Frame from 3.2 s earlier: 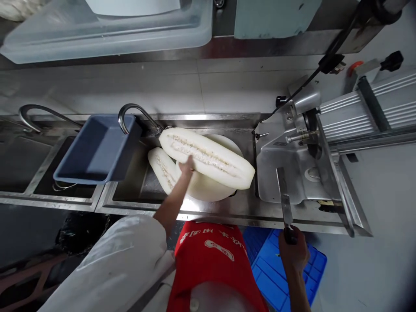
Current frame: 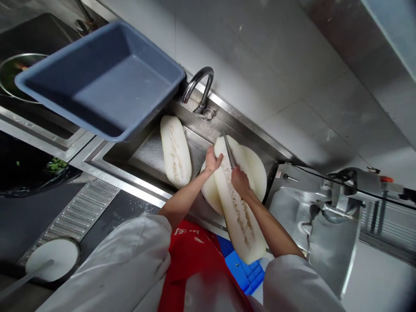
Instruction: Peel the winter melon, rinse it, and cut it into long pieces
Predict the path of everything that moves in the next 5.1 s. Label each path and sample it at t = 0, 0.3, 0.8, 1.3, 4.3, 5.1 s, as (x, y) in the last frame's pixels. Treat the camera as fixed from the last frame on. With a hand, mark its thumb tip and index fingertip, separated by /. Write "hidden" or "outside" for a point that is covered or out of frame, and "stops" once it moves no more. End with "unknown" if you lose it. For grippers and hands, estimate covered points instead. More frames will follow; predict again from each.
cleaver with black handle: (230, 154) (228, 154) (233, 168) (236, 183) (238, 185) (243, 207)
peeled winter melon half: (238, 201) (237, 201) (238, 198) (233, 195) (228, 174) (229, 164)
left hand: (222, 155)/(218, 150) (222, 155)/(217, 150) (221, 154)/(217, 149) (220, 153)/(215, 148) (219, 151)/(211, 144) (219, 149)/(211, 143)
right hand: (234, 172)/(235, 171) (233, 168)/(232, 167) (236, 185)/(237, 186) (248, 207)/(244, 204) (248, 207)/(245, 197) (255, 237)/(250, 226)

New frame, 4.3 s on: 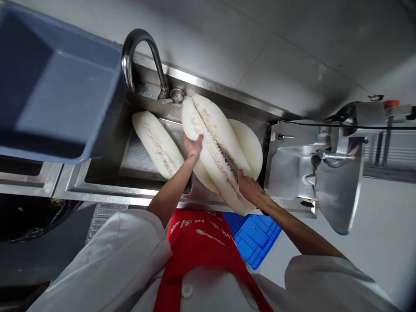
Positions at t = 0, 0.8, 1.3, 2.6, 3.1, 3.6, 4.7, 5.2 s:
cleaver with black handle: (229, 163) (240, 182) (241, 189) (241, 196) (238, 194) (237, 196) (234, 187) (241, 193)
peeled winter melon half: (218, 154) (216, 143) (214, 145) (212, 151) (213, 152) (213, 152) hidden hidden
left hand: (201, 133)/(190, 128) (200, 132)/(189, 127) (200, 129)/(188, 125) (196, 132)/(188, 129) (197, 131)/(188, 128) (196, 132)/(188, 129) (194, 134)/(187, 130) (195, 144)/(183, 141)
right hand: (245, 182)/(240, 172) (258, 207)/(252, 197) (262, 223)/(254, 212) (248, 215)/(251, 217) (246, 213)/(248, 213) (249, 220)/(252, 222) (245, 212)/(249, 214) (254, 219)/(254, 220)

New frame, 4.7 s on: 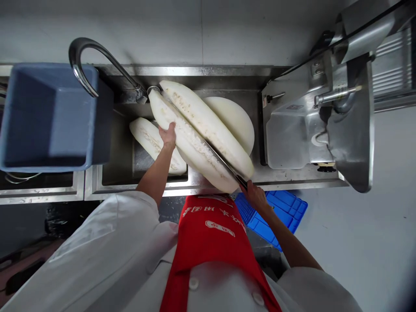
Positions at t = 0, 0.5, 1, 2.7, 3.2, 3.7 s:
cleaver with black handle: (228, 166) (236, 171) (240, 176) (239, 180) (242, 189) (268, 215)
long winter melon wedge: (192, 146) (194, 149) hidden (171, 160) (176, 157) (176, 157)
long winter melon wedge: (208, 127) (208, 127) (208, 127) (208, 127) (208, 127) (221, 129)
left hand: (173, 123)/(167, 122) (175, 132)/(165, 133) unknown
right hand: (242, 189)/(248, 190) (250, 193)/(255, 196) (255, 201)/(258, 204) (250, 206)/(254, 207) (256, 217)/(259, 216) (269, 246)/(270, 244)

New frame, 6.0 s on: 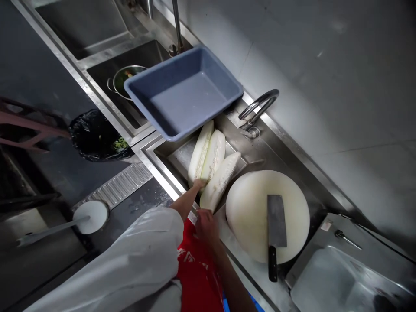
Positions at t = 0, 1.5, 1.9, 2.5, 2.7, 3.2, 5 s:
cleaver with black handle: (276, 230) (276, 230) (276, 230) (276, 230) (276, 230) (278, 233) (275, 170)
peeled winter melon half: (214, 156) (206, 159) (206, 171) (218, 233) (240, 238) (255, 220) (267, 244)
long winter melon wedge: (200, 153) (209, 131) stops
right hand: (201, 218)/(196, 213) (206, 174)/(203, 173) (210, 183)/(210, 178) (229, 275)/(228, 245) (252, 288)/(251, 255) (269, 267)/(273, 250) (278, 194)/(276, 194)

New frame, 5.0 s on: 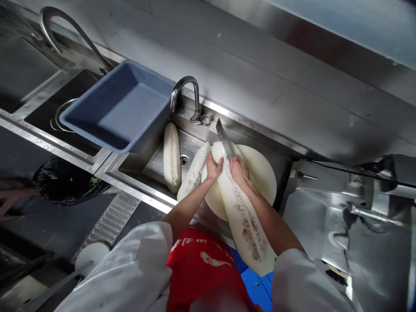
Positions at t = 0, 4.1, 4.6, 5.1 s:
cleaver with black handle: (226, 144) (240, 195) (243, 207) (247, 221)
peeled winter melon half: (243, 208) hidden (236, 199) (236, 197)
right hand: (233, 163)/(234, 164) (246, 220)/(247, 220) unknown

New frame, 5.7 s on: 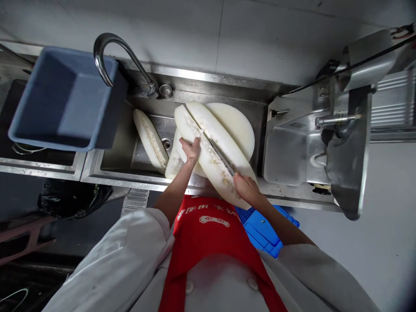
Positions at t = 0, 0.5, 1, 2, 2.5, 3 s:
cleaver with black handle: (223, 159) (242, 189) (237, 183) (288, 188) (281, 187) (288, 211)
long winter melon wedge: hidden hidden (204, 157) (174, 158) (156, 159) (170, 142)
right hand: (239, 181)/(236, 180) (261, 214)/(258, 211) (248, 205)/(247, 206) (280, 210)/(281, 221) (273, 208)/(272, 218) (275, 228)/(273, 234)

